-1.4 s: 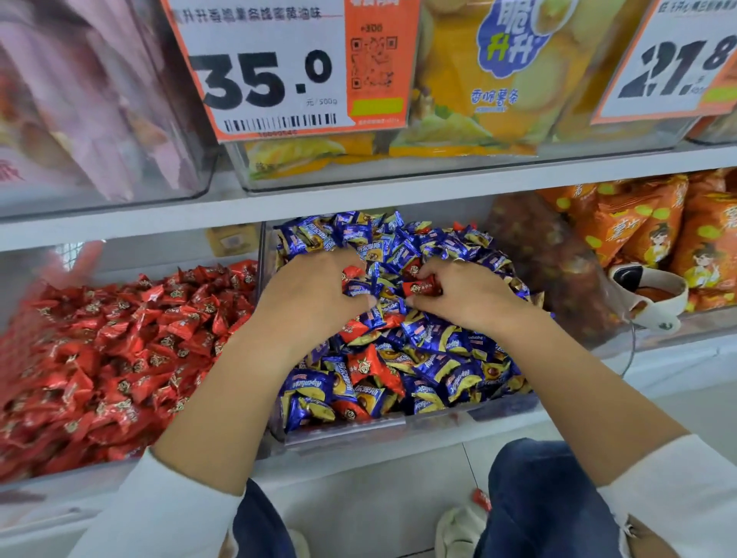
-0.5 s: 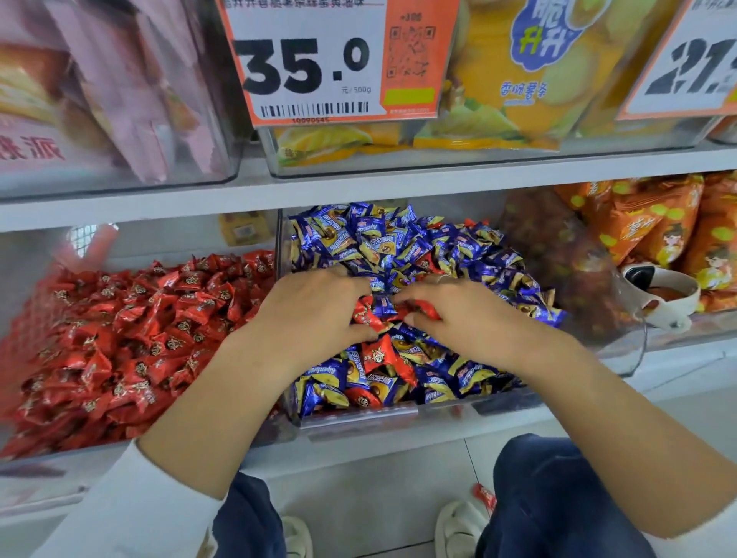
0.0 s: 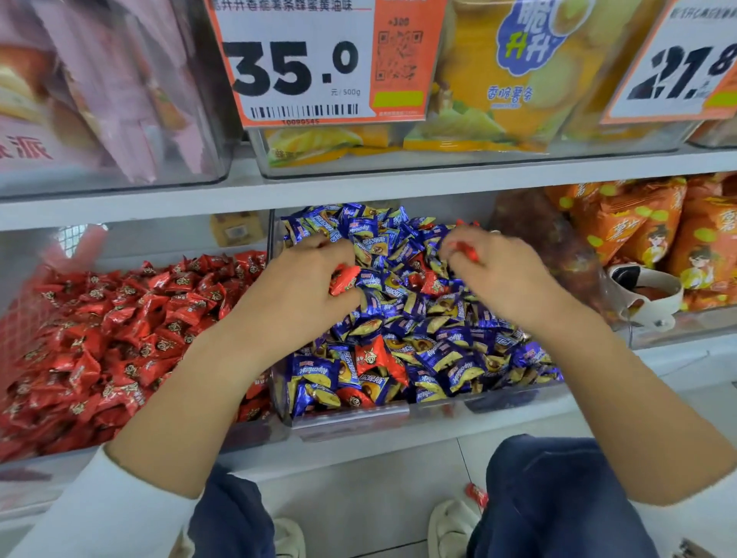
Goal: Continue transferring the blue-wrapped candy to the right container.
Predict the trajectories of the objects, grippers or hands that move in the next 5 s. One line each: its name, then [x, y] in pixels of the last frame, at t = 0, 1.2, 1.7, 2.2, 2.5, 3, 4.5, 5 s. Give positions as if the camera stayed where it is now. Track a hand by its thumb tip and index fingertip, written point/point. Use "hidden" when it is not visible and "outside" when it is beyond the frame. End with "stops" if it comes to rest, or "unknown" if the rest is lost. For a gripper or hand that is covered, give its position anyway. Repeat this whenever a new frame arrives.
handful of red-wrapped candies: [344, 278] [309, 294] [188, 317] [136, 301] hidden hidden hidden hidden
handful of red-wrapped candies: [465, 251] [396, 363] [402, 359] [246, 290] hidden hidden hidden hidden
left hand: [361, 291]/[347, 284] [336, 295]/[327, 283] [211, 318]/[218, 298] [159, 296]/[162, 293] [119, 277]/[104, 254] [266, 278]/[264, 245] [280, 270]/[281, 246] [280, 270]/[277, 236]
right hand: [443, 245]/[438, 252] [371, 364]/[355, 333] [379, 363]/[370, 351] [223, 271]/[228, 278] [118, 312]/[145, 274] [389, 306]/[380, 299] [458, 217]/[453, 230] [396, 210]/[405, 223]

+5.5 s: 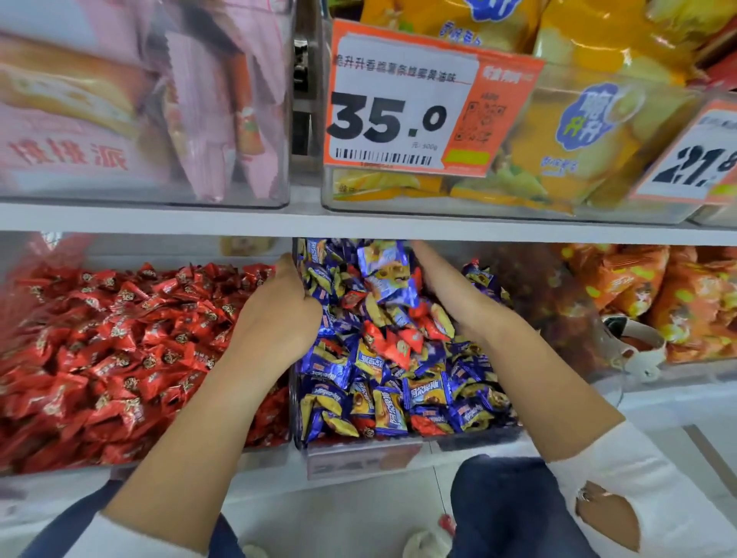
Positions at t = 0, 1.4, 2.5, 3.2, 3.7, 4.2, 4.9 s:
handful of red-wrapped candies: hidden [366, 334] [377, 315] hidden hidden [354, 257] [362, 283]
handful of red-wrapped candies: hidden [428, 350] [460, 321] [477, 303] [438, 324] [433, 323] [459, 302]
left hand: [299, 297]/[298, 263] [378, 335]/[388, 327] [395, 324]/[386, 319] [386, 291]/[397, 289] [377, 255]/[352, 274] [369, 252]/[360, 238] [370, 250]/[362, 256]
right hand: [407, 231]/[389, 240] [430, 360]/[405, 330] [486, 307]/[455, 313] [454, 299]/[462, 310] [413, 338]/[410, 290] [416, 323]/[413, 296] [444, 303]/[448, 295]

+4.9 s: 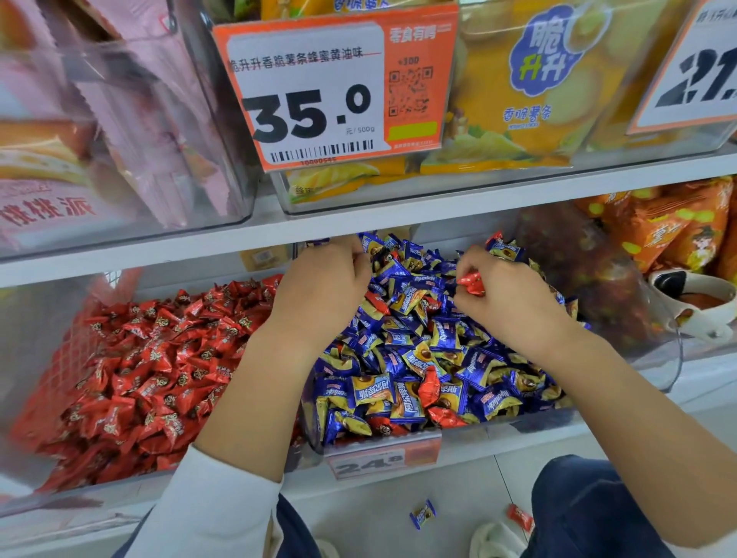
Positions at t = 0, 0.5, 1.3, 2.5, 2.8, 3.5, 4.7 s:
handful of red-wrapped candies: [366, 278] [375, 294] [407, 308] [392, 341] [395, 325] [398, 357] hidden
handful of red-wrapped candies: [471, 283] [479, 307] [452, 320] [495, 313] [511, 344] [479, 353] hidden
left hand: [365, 244]/[360, 251] [395, 309]/[363, 253] [410, 311]/[421, 288] [388, 314]/[403, 301] [377, 341]/[405, 305] [415, 360]/[417, 327] [302, 286]/[320, 276]
right hand: [456, 287]/[458, 277] [450, 311]/[459, 297] [433, 327]/[431, 302] [476, 321]/[473, 313] [481, 351]/[482, 344] [449, 360]/[450, 347] [462, 304]/[453, 291]

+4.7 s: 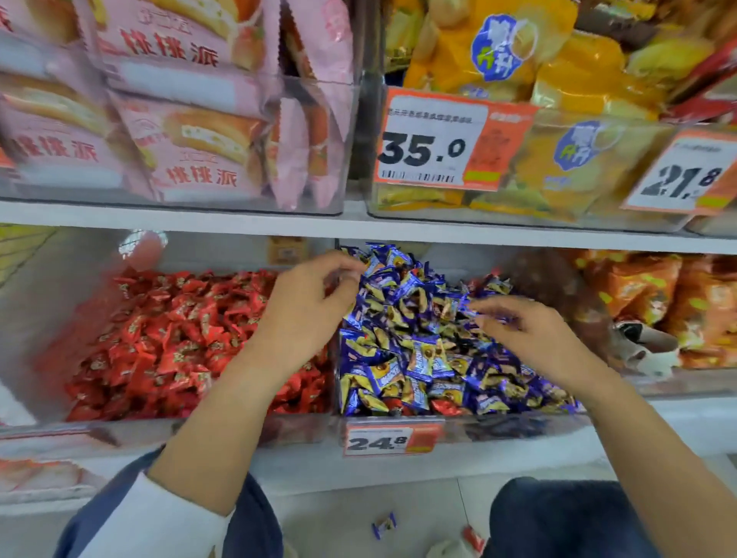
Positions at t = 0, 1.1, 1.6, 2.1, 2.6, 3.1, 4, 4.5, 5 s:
handful of red-wrapped candies: hidden hidden hidden [453, 306] [455, 311] [452, 304] [408, 334] [423, 338] [435, 336]
handful of red-wrapped candies: hidden hidden hidden hidden hidden hidden hidden [491, 315] [463, 333]
left hand: [355, 277]/[372, 272] [411, 310]/[406, 281] [382, 285]/[396, 248] [420, 280]/[428, 261] [473, 340]/[453, 314] [445, 321]/[447, 308] [393, 291]/[403, 285] [418, 351]/[431, 315] [451, 341]/[438, 307]
right hand: [474, 318]/[466, 307] [435, 256]/[432, 264] [427, 279]/[414, 277] [487, 320]/[485, 296] [489, 348]/[476, 333] [487, 345]/[480, 332] [458, 344]/[447, 313] [484, 313]/[464, 298] [450, 336]/[466, 336]

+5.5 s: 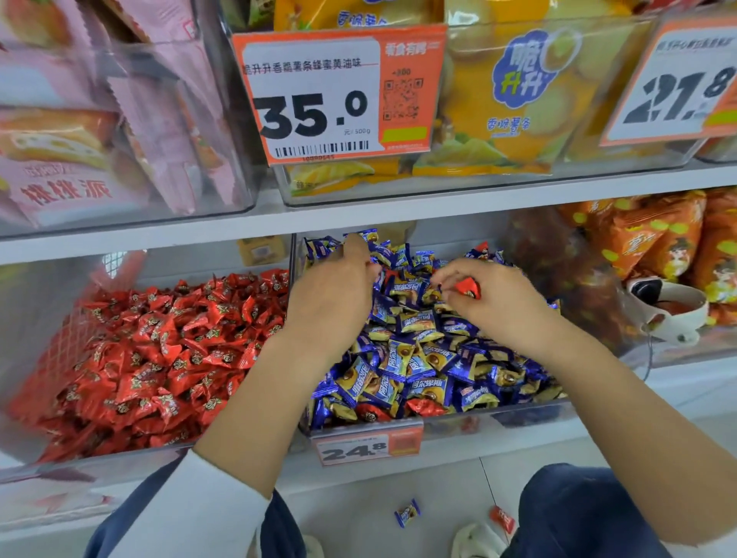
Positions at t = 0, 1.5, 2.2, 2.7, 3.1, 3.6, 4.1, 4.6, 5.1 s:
handful of red-wrapped candies: hidden hidden [405, 279] [397, 274] [381, 298] [364, 379] [357, 364] [144, 314] hidden
handful of red-wrapped candies: [466, 288] [497, 265] [476, 289] [485, 259] [515, 273] [459, 396] [447, 373] [245, 306] hidden
left hand: [379, 257]/[364, 251] [389, 282]/[405, 260] [396, 267]/[410, 246] [402, 265]/[415, 243] [403, 293]/[395, 288] [383, 388]/[380, 379] [388, 369]/[385, 369] [195, 309]/[190, 317] [212, 275]/[218, 261]
right hand: [442, 291]/[427, 282] [500, 237]/[488, 252] [469, 310]/[453, 266] [470, 274]/[464, 260] [494, 283]/[497, 275] [435, 416]/[418, 411] [423, 390]/[429, 384] [220, 315]/[236, 309] [358, 317]/[345, 306]

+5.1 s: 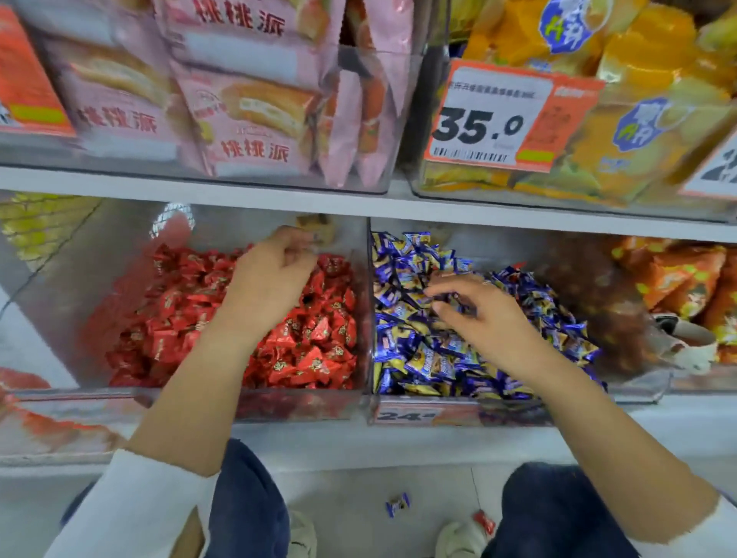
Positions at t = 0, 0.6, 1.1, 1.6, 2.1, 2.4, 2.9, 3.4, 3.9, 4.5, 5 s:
left hand: [311, 246]/[313, 234] [379, 266]/[367, 275] [378, 268]/[363, 265] [373, 273]/[361, 263] [376, 271]/[362, 258] [376, 271]/[364, 259] [373, 273]/[360, 258] [391, 256]/[383, 223] [421, 264]/[431, 256] [424, 260]/[417, 247] [425, 259]/[429, 253]
right hand: [431, 305]/[419, 293] [504, 252]/[509, 262] [463, 244]/[464, 258] [512, 232]/[474, 249] [494, 250]/[497, 268] [464, 238]/[462, 250] [441, 248]/[421, 243] [443, 304]/[434, 267] [501, 303]/[486, 279] [497, 283]/[485, 279] [485, 282]/[485, 287]

